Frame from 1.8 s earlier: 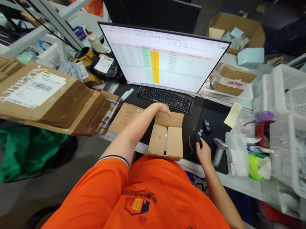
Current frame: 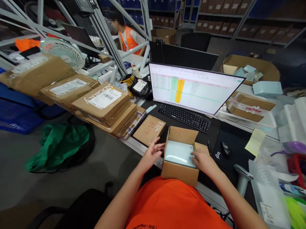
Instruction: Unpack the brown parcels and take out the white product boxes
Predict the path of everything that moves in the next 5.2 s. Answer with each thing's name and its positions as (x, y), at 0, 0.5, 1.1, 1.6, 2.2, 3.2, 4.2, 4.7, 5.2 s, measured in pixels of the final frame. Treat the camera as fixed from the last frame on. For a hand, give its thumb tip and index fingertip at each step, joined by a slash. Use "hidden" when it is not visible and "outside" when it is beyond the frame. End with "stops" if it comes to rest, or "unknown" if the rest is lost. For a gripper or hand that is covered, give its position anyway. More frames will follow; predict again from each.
larger brown cardboard box: (181, 159) (184, 158) (181, 157) (185, 155) (185, 152) (174, 140) (174, 144) (198, 157) (187, 158)
gray barcode scanner: (243, 179) (243, 179) (243, 179) (243, 179) (243, 179) hidden (234, 166) (241, 171) (248, 176)
left hand: (162, 152)/(160, 138) (169, 160)/(166, 148) (164, 150)/(165, 147) (180, 170)/(185, 163) (176, 166)/(178, 161) (158, 140)/(159, 136) (165, 149)/(165, 142) (187, 166)/(191, 172) (181, 156)/(176, 146)
right hand: (194, 157)/(191, 156) (178, 149)/(186, 147) (220, 141)/(225, 137) (221, 148)/(224, 144) (220, 148)/(223, 143) unknown

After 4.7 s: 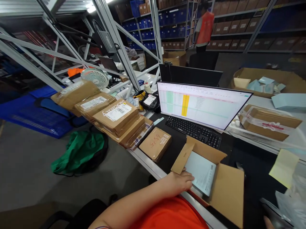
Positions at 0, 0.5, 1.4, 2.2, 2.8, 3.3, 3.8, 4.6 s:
larger brown cardboard box: (203, 177) (193, 177) (191, 177) (187, 178) (185, 174) (182, 171) (179, 169) (193, 180)
larger white product box: (200, 172) (191, 171) (189, 171) (189, 178) (179, 178) (181, 176) (214, 170) (201, 153)
gray barcode scanner: (261, 204) (273, 214) (273, 214) (273, 214) (273, 214) (273, 214) (273, 216) (273, 219)
left hand: (190, 186)/(195, 195) (186, 173)/(181, 162) (190, 174)/(187, 153) (194, 178)/(187, 160) unknown

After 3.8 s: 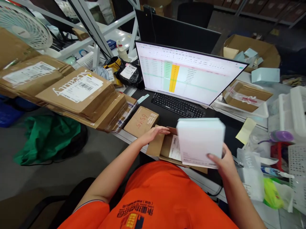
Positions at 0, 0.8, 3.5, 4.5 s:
larger brown cardboard box: (170, 148) (182, 154) (178, 144) hidden
larger white product box: (200, 142) (190, 130) hidden hidden
gray barcode scanner: (234, 165) (233, 167) (223, 157) (223, 157)
left hand: (160, 126)/(171, 130) (185, 145)/(176, 132) (159, 143)/(160, 146) unknown
right hand: (207, 151)/(210, 140) (225, 167)/(228, 169) (220, 138)/(214, 135) unknown

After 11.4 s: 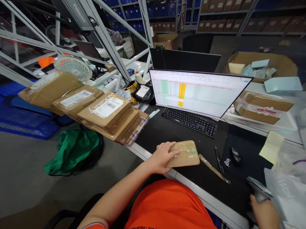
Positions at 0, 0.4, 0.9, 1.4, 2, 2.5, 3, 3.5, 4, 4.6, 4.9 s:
small taped brown parcel: (182, 154) (179, 151) (178, 153) (177, 152) (177, 152) (173, 152) (177, 152) (178, 157) (176, 157) (176, 159) (176, 166)
black cutting knife: (219, 160) (219, 160) (219, 160) (219, 160) (221, 151) (171, 144) (205, 163) (192, 146) (193, 142) (201, 170) (205, 170)
left hand: (172, 169)/(181, 153) (171, 157)/(183, 154) (172, 157)/(180, 149) (171, 158)/(178, 152) (170, 157)/(174, 154) (169, 156)/(171, 156) (168, 153)/(174, 148) (168, 159)/(171, 158) (173, 163)/(168, 161) (182, 157)/(183, 147) (176, 162)/(178, 153)
right hand: (250, 193)/(255, 193) (232, 157)/(241, 152) (231, 154)/(234, 150) (233, 154)/(240, 152) (222, 155)/(219, 153) (179, 148)/(172, 143) (222, 177)/(208, 168) (184, 150)/(187, 145) (188, 147)/(190, 142) (210, 179)/(204, 170) (215, 172)/(209, 164)

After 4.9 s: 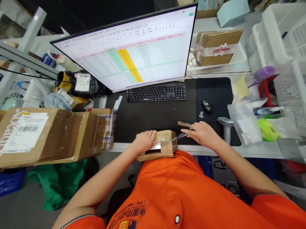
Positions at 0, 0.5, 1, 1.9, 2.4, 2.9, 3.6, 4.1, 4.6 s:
small taped brown parcel: (159, 144) (151, 150) (146, 152) (144, 133) (145, 134) (151, 134) (147, 141) (148, 136) (146, 142)
small white product box with black mark: (155, 146) (155, 146) (155, 146) (155, 146) (155, 146) (155, 146) (155, 146) (134, 144) (132, 143)
black cutting knife: (183, 135) (167, 131) (161, 131) (167, 150) (170, 130) (176, 125) (176, 128) (176, 128) hidden
left hand: (157, 141)/(156, 133) (146, 143)/(147, 141) (138, 148)/(139, 146) (142, 140)/(125, 132) (141, 146)/(124, 136) (145, 143)/(129, 131) (138, 148)/(140, 138) (132, 120)/(130, 114) (121, 128)/(121, 125)
right hand: (190, 133)/(184, 128) (159, 151)/(165, 127) (155, 147)/(158, 131) (171, 152)/(165, 148) (175, 135)/(172, 130) (171, 132)/(171, 119) (160, 157)/(164, 155) (153, 148)/(149, 135) (153, 137)/(156, 114)

